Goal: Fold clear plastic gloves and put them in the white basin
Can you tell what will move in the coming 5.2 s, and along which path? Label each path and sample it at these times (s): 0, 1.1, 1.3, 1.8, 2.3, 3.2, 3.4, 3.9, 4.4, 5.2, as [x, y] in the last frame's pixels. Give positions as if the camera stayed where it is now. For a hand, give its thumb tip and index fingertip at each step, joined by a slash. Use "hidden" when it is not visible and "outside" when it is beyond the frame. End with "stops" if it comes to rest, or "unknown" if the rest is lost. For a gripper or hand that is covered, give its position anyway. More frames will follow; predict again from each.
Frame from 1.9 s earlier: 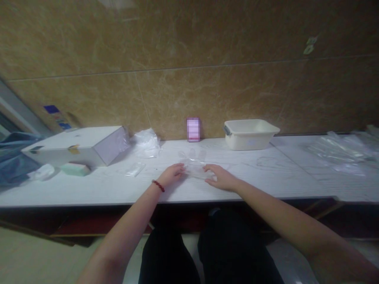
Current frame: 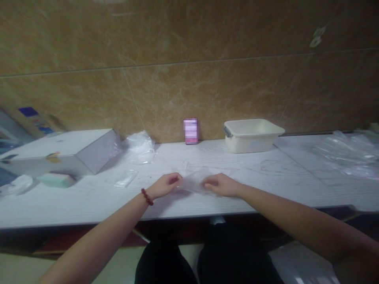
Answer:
clear plastic glove: [192, 181] [194, 192] [194, 195] [192, 177] [190, 171] stops
left hand: [182, 183]/[182, 186] [186, 197]/[197, 192] [183, 196]/[194, 189] [180, 171]/[179, 173] [178, 168]/[177, 167] [175, 180]/[170, 176] [176, 179]/[170, 175] [173, 179]/[170, 174] [174, 177]/[170, 172] [198, 187]/[197, 176]
right hand: [207, 186]/[202, 187] [212, 202]/[199, 195] [211, 197]/[201, 196] [203, 172]/[204, 172] [202, 168]/[204, 167] [201, 168]/[202, 163] [201, 169]/[201, 164] [202, 167]/[201, 162] [201, 165]/[204, 161] [206, 185]/[202, 183]

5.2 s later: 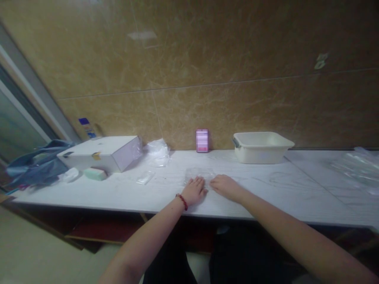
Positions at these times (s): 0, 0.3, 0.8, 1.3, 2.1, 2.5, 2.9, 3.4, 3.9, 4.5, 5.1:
clear plastic glove: [200, 176] [201, 176] [209, 161] [201, 171] [203, 173] [205, 173] [206, 171] [208, 169] [209, 167] [210, 163] [208, 172]
left hand: [207, 190]/[206, 180] [206, 190]/[205, 179] [201, 164]/[206, 167] [195, 161]/[201, 163] [196, 166]/[198, 161] [194, 167]/[197, 163] [197, 168]/[199, 165] [201, 167]/[201, 159] [201, 169]/[201, 157] [205, 170]/[201, 156] [205, 172]/[206, 163]
right hand: [214, 189]/[210, 187] [213, 184]/[210, 184] [217, 152]/[214, 152] [211, 166]/[209, 165] [212, 167]/[210, 165] [216, 167]/[214, 166] [217, 167]/[217, 166] [216, 161]/[213, 163] [219, 159]/[218, 163] [218, 161]/[217, 161] [214, 163]/[212, 166]

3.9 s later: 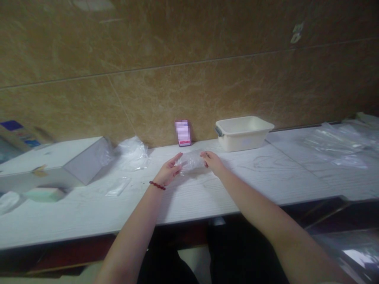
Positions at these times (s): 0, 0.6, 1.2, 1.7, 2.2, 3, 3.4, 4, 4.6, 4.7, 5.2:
clear plastic glove: [191, 163] [192, 158] [190, 169] [192, 163] [194, 157] [223, 136] [235, 128] [232, 130] [230, 131] [230, 131] [227, 129]
left hand: [183, 167]/[182, 153] [187, 168]/[182, 152] [187, 170]/[188, 159] [189, 172]/[183, 152] [191, 175]/[197, 161] [188, 172]/[191, 160] [188, 173]/[192, 161] [190, 173]/[194, 165] [189, 174]/[195, 169] stops
right hand: [202, 152]/[202, 157] [200, 154]/[199, 154] [196, 158]/[195, 161] [197, 161]/[197, 162] [200, 157]/[200, 158] unknown

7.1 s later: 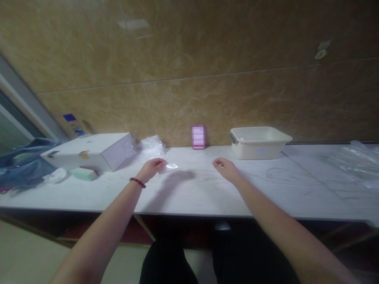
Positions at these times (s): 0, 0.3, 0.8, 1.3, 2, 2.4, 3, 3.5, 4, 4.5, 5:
clear plastic glove: [170, 166] [187, 168] [193, 172] [199, 175] [197, 172] [201, 167] [205, 161] [204, 158] [202, 151] [198, 138] [197, 159]
left hand: [165, 163]/[165, 165] [182, 161]/[182, 162] [188, 163]/[187, 162] [186, 171]/[185, 172] [185, 178]/[186, 168] [188, 164]/[187, 157] [193, 148]/[192, 149] [191, 140]/[188, 141] [190, 138]/[189, 140] [186, 130]/[185, 130] [185, 169]/[187, 168]
right hand: [214, 163]/[213, 164] [197, 161]/[197, 163] [192, 166]/[193, 168] [206, 159]/[205, 162] [214, 161]/[210, 154] [209, 148]/[213, 151] [212, 141]/[216, 142] [213, 142]/[213, 144] [212, 137]/[213, 139] [211, 128]/[210, 128] [214, 164]/[210, 164]

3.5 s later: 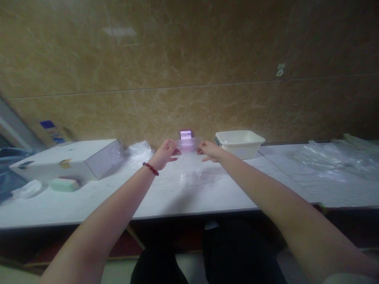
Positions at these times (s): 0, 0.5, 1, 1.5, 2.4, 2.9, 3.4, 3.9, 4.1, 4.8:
clear plastic glove: [189, 160] [189, 154] [185, 142] [185, 161] [184, 180] [185, 176] [185, 175] [186, 174] [188, 174] [184, 177]
left hand: [177, 144]/[175, 145] [178, 142]/[176, 144] [173, 135]/[173, 135] [173, 171]/[175, 170] [203, 198]/[201, 187] [207, 204]/[205, 189] [201, 199]/[200, 186] [189, 178]/[191, 172] [188, 177]/[189, 169] [166, 166]/[165, 164]
right hand: [198, 145]/[198, 147] [198, 141]/[198, 143] [196, 132]/[195, 132] [200, 166]/[197, 166] [191, 174]/[186, 174] [189, 174]/[184, 168] [191, 160]/[190, 154] [186, 189]/[187, 179] [186, 189]/[187, 177] unknown

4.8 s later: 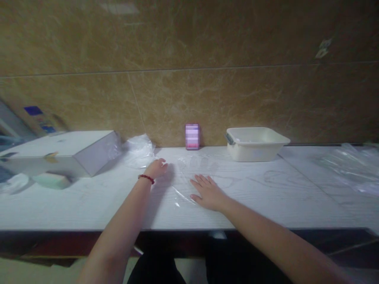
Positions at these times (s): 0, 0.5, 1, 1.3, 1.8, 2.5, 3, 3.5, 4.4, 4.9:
clear plastic glove: [188, 178] [186, 178] [186, 177] [186, 179] [187, 180] [187, 179] [187, 178] [188, 179] [193, 177] [201, 173]
left hand: [168, 165]/[166, 163] [170, 170]/[170, 172] [176, 165]/[175, 168] [179, 183]/[177, 176] [176, 184]/[177, 183] [177, 184]/[179, 176] [179, 187]/[181, 176] [178, 188]/[181, 176] [177, 183]/[180, 171] [200, 174]/[203, 172]

